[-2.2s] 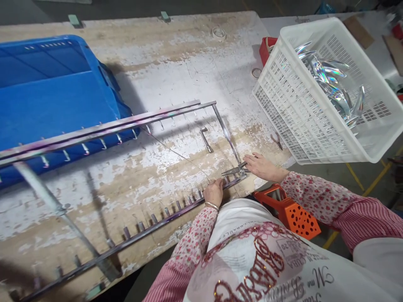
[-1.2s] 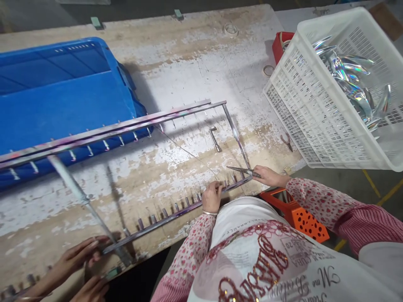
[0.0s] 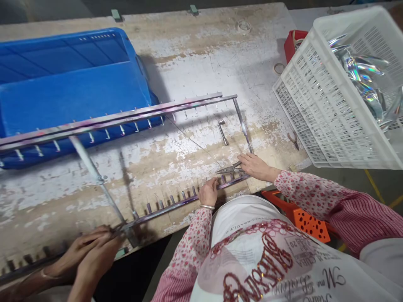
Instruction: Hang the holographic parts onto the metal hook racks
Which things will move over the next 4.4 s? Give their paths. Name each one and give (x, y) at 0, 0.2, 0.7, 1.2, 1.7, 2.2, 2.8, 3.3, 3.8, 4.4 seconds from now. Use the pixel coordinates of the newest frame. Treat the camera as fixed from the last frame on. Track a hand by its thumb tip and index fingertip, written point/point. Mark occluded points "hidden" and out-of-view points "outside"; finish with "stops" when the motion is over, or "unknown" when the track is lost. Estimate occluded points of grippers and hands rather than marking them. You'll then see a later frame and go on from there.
long-nose metal pliers: (231, 168) (234, 168) (233, 169) (231, 175) (230, 167) (220, 172) (211, 170) (212, 171) (218, 185) (215, 166)
left hand: (215, 182)/(217, 178) (215, 183)/(218, 179) (215, 183)/(218, 178) (213, 183)/(214, 182) (197, 188)/(194, 186) (195, 189)/(195, 187) (196, 190)/(199, 186) (196, 190)/(199, 186) (196, 191)/(199, 188) (191, 193)/(189, 188)
right hand: (243, 167)/(242, 166) (244, 165)/(245, 167) (245, 167)/(246, 168) (244, 177)/(245, 177) (238, 172)/(239, 172) (232, 174)/(231, 173) (222, 168)/(224, 169) (223, 168)/(227, 168) (227, 187)/(230, 184) (228, 165)/(227, 166)

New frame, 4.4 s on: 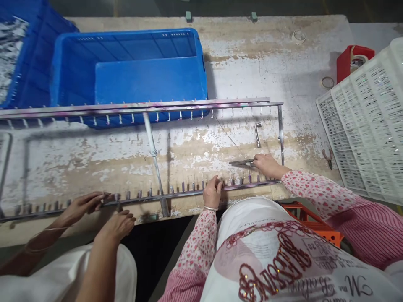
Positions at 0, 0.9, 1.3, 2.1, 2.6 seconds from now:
long-nose metal pliers: (244, 163) (221, 168) (222, 171) (222, 170) (216, 161)
left hand: (219, 182)/(217, 178) (206, 183)/(205, 181) (207, 183)/(207, 182) (206, 182)/(206, 182) (196, 183)/(194, 181)
right hand: (258, 165)/(256, 166) (234, 167)/(235, 167) (233, 170)/(235, 171) (233, 170)/(234, 170) (226, 167)/(228, 167)

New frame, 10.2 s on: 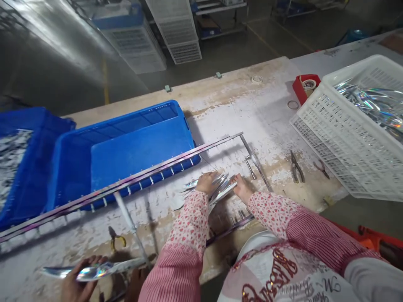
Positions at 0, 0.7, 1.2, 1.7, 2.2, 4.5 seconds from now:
curved holographic part: hidden (217, 191) (240, 199) (240, 202) (243, 182) (250, 170)
left hand: (218, 184)/(218, 174) (225, 193)/(224, 185) (248, 196)/(243, 194) (255, 196)/(248, 196) (256, 189)/(247, 186) unknown
right hand: (234, 171)/(234, 175) (265, 192)/(265, 193) (264, 201)/(259, 199) (264, 201)/(258, 200) (266, 204)/(261, 204) (246, 209)/(243, 209)

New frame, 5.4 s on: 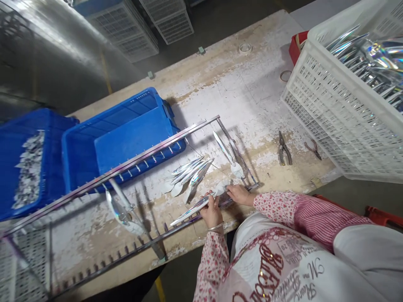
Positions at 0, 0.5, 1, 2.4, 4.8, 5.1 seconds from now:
curved holographic part: (201, 204) (197, 193) hidden (212, 165) stops
curved holographic part: hidden hidden hidden hidden (179, 201) (189, 179)
left hand: (209, 195)/(205, 196) (210, 188)/(205, 186) unknown
right hand: (228, 192)/(227, 192) (228, 192)/(227, 191) (204, 134)/(203, 130) (218, 197)/(216, 193) (213, 202)/(214, 201) (201, 180)/(202, 177)

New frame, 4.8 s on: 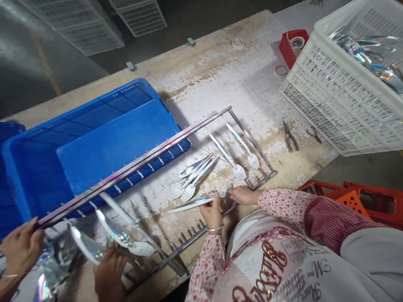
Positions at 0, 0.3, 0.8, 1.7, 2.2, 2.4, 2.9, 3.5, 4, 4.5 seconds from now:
curved holographic part: (198, 202) (208, 176) (204, 168) (211, 171) stops
curved holographic part: hidden hidden hidden hidden (162, 235) (184, 230) (180, 221) (194, 182) (192, 182) (199, 179)
left hand: (216, 192)/(209, 192) (216, 178)/(215, 180) (209, 168)/(214, 173) (196, 192)/(193, 188) (181, 221)/(176, 216) (197, 218)/(191, 216) (200, 212)/(193, 209) (199, 184)/(203, 189) (196, 183)/(202, 189) (198, 188)/(194, 181)
right hand: (232, 198)/(231, 196) (219, 175)/(218, 173) (201, 135)/(196, 124) (221, 197)/(217, 196) (217, 209)/(215, 210) (217, 209)/(216, 209) (217, 210)/(216, 210) (184, 142)/(179, 133) (189, 145)/(182, 134) (212, 179)/(209, 177)

